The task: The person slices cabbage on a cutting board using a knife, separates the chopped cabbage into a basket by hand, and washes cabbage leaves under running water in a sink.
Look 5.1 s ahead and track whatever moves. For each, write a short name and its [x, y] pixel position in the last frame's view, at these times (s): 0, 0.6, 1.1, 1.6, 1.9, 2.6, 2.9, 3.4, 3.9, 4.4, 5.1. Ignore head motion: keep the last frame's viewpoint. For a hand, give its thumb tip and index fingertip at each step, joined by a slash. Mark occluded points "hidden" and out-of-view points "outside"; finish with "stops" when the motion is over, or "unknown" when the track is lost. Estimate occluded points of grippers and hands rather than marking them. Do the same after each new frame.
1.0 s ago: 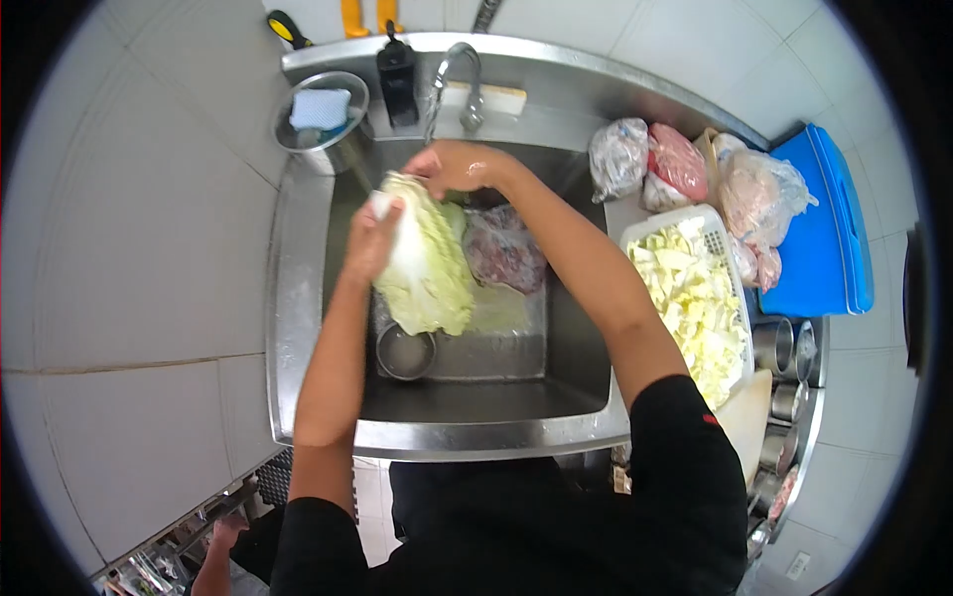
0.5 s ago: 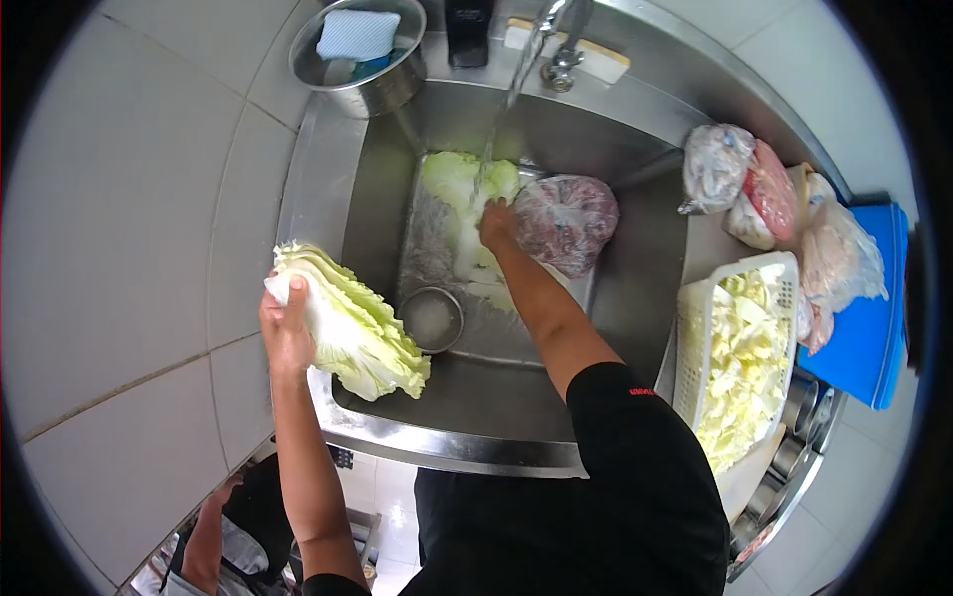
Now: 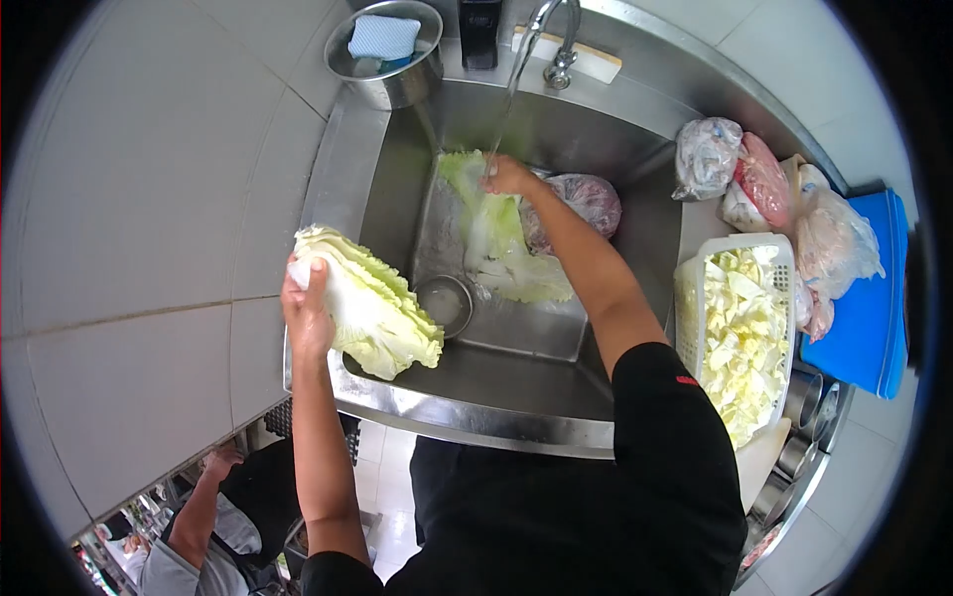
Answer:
bunch of napa cabbage leaves: [368, 304] [490, 233] [536, 206] [514, 183] [479, 176] [343, 254] [335, 282] [356, 279] [504, 206] [538, 179] [404, 167]
left hand: [318, 259]/[317, 245] [466, 162]/[468, 146] [551, 125]/[541, 102] [533, 102]/[510, 76] [473, 96]/[416, 83] [276, 236]/[280, 233] [267, 266]/[275, 256] [291, 233]/[304, 221] [508, 139]/[497, 105] [549, 112]/[525, 80] [357, 105]/[348, 97]
right hand: [480, 181]/[481, 163] [484, 105]/[490, 121] [580, 98]/[542, 100] [552, 75]/[527, 75] [486, 63]/[464, 80] [468, 251]/[481, 255] [469, 251]/[487, 252] [482, 149]/[482, 137] [514, 98]/[518, 122] [576, 91]/[545, 87] [556, 95]/[570, 84]

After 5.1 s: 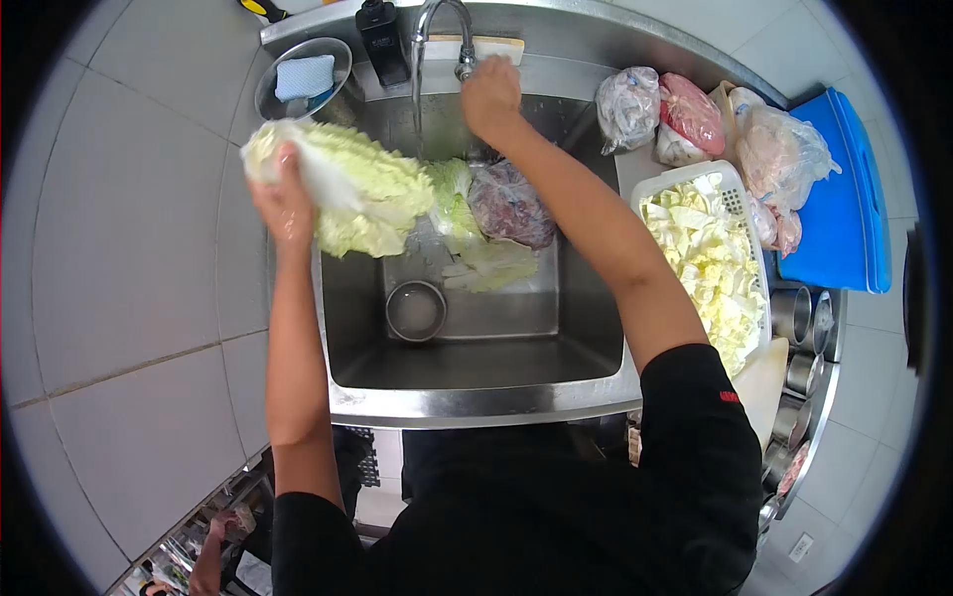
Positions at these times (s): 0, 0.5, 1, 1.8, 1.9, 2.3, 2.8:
bunch of napa cabbage leaves: [343, 186] [328, 255] [582, 356] [801, 440] [776, 444] [741, 457] [746, 452]
left hand: [292, 144]/[284, 138] [262, 228]/[267, 222] [584, 298]/[563, 245] [799, 441]/[821, 446] [774, 446]/[794, 452] [730, 469]/[742, 480] [718, 482]/[737, 481]
right hand: [467, 90]/[479, 76] [482, 201]/[483, 198] [615, 449]/[606, 444] [726, 491]/[734, 484] [723, 490]/[728, 484] [644, 556]/[652, 552] [718, 537]/[731, 536]

